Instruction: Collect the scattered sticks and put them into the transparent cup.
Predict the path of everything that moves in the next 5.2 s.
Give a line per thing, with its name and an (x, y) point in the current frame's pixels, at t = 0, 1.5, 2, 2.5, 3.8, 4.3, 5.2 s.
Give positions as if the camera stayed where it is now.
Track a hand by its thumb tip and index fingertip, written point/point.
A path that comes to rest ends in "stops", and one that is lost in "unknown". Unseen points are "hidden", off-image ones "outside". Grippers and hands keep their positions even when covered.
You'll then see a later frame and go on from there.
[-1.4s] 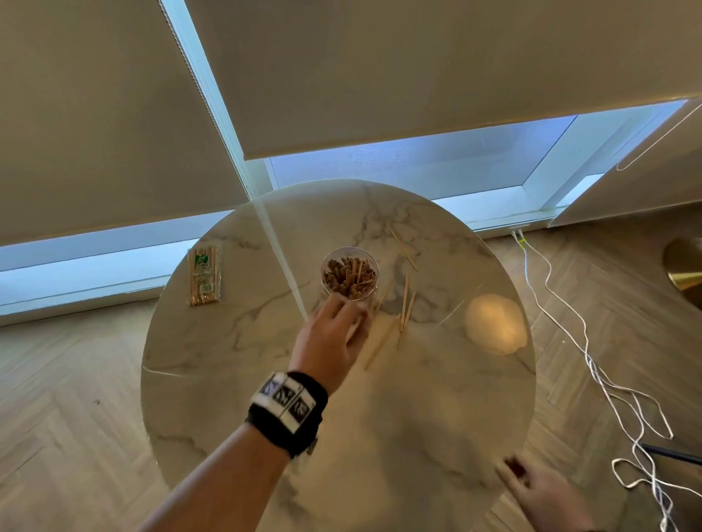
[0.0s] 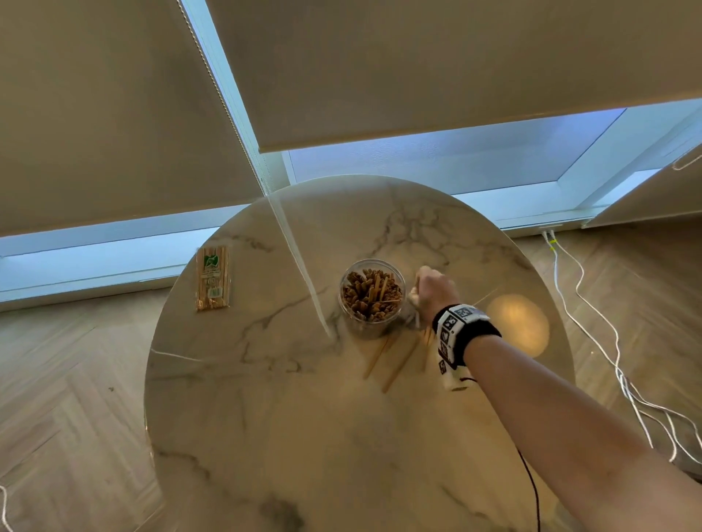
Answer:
small bunch of thin wooden sticks: hidden hidden hidden hidden (317, 411) (347, 406) (328, 411)

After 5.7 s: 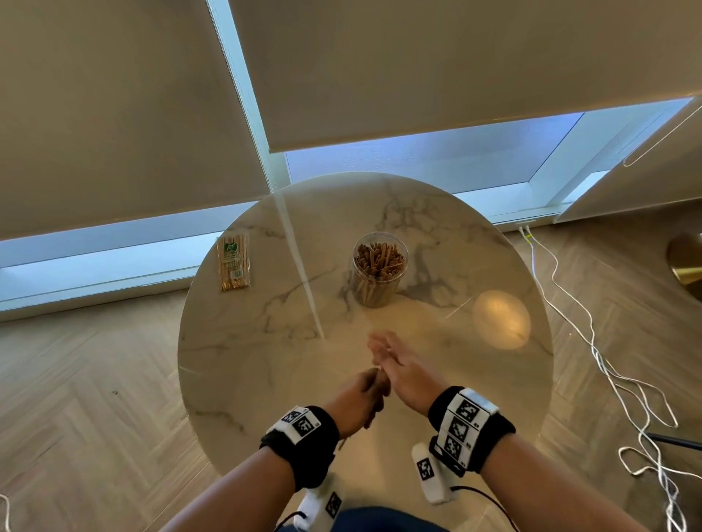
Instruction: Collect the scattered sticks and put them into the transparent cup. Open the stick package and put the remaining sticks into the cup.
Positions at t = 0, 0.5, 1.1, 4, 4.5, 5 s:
small bunch of thin wooden sticks: (348, 359) (347, 363) (359, 376) hidden hidden hidden
clear plastic wrapper with green label: (234, 261) (234, 261) (234, 261) (234, 261) (247, 267) (335, 375)
thick bundle of wooden sticks: (234, 263) (234, 263) (234, 263) (234, 263) (244, 268) (335, 384)
left hand: (387, 371)/(387, 391) (343, 343)/(352, 352) (349, 348)/(350, 343) (292, 242)/(289, 247) (248, 293)/(243, 268) (321, 363)/(330, 364)
right hand: (374, 345)/(366, 340) (353, 410)/(356, 404) (368, 395)/(366, 412) unknown

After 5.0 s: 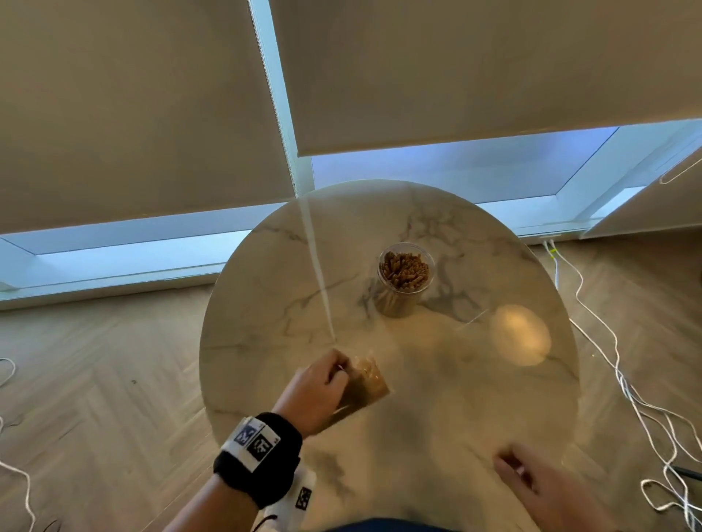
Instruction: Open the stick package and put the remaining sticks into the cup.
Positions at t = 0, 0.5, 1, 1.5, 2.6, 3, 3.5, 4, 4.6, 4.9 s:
clear plastic wrapper with green label: (356, 386) (418, 423) (413, 398) (400, 414) (437, 354) (416, 345) (357, 358) (375, 345) stops
thick bundle of wooden sticks: (356, 395) (420, 437) (414, 415) (399, 428) (453, 377) (452, 379) (474, 373) (437, 410) (468, 361) (471, 314)
left hand: (342, 372)/(351, 373) (417, 383)/(413, 391) (407, 362)/(396, 374) (397, 380)/(383, 393) (456, 323)/(464, 330) (398, 313)/(407, 323) (318, 339)/(332, 343) (449, 428)/(414, 357) (442, 388)/(443, 384) (460, 356)/(443, 323)
right hand: (494, 472)/(500, 471) (428, 391)/(428, 390) (446, 384)/(449, 390) (445, 390)/(445, 369) (448, 369)/(431, 371) (456, 353)/(443, 396) (492, 352)/(483, 397) (440, 373)/(453, 418) (447, 355)/(438, 361) (458, 304)/(448, 313)

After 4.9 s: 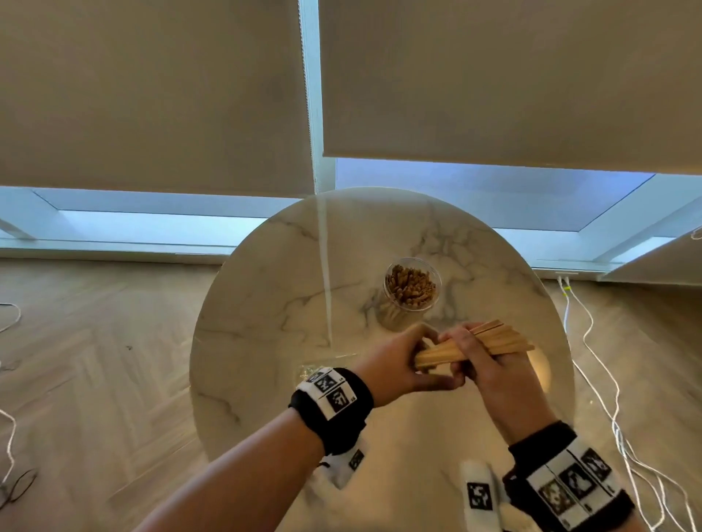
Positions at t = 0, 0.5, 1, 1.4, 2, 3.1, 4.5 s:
thick bundle of wooden sticks: (472, 346) (434, 260) (412, 270) (407, 276) (401, 282) hidden (414, 286)
left hand: (453, 385)/(441, 347) (417, 324)/(385, 257) (418, 322)/(394, 270) (416, 322)/(393, 270) (418, 323)/(395, 269) (422, 320)/(399, 266) (378, 338)/(363, 301)
right hand: (459, 332)/(448, 340) (431, 250)/(425, 258) (395, 275)/(397, 269) (391, 280)/(395, 271) (397, 284)/(392, 276) (397, 271)/(401, 272) (453, 316)/(457, 324)

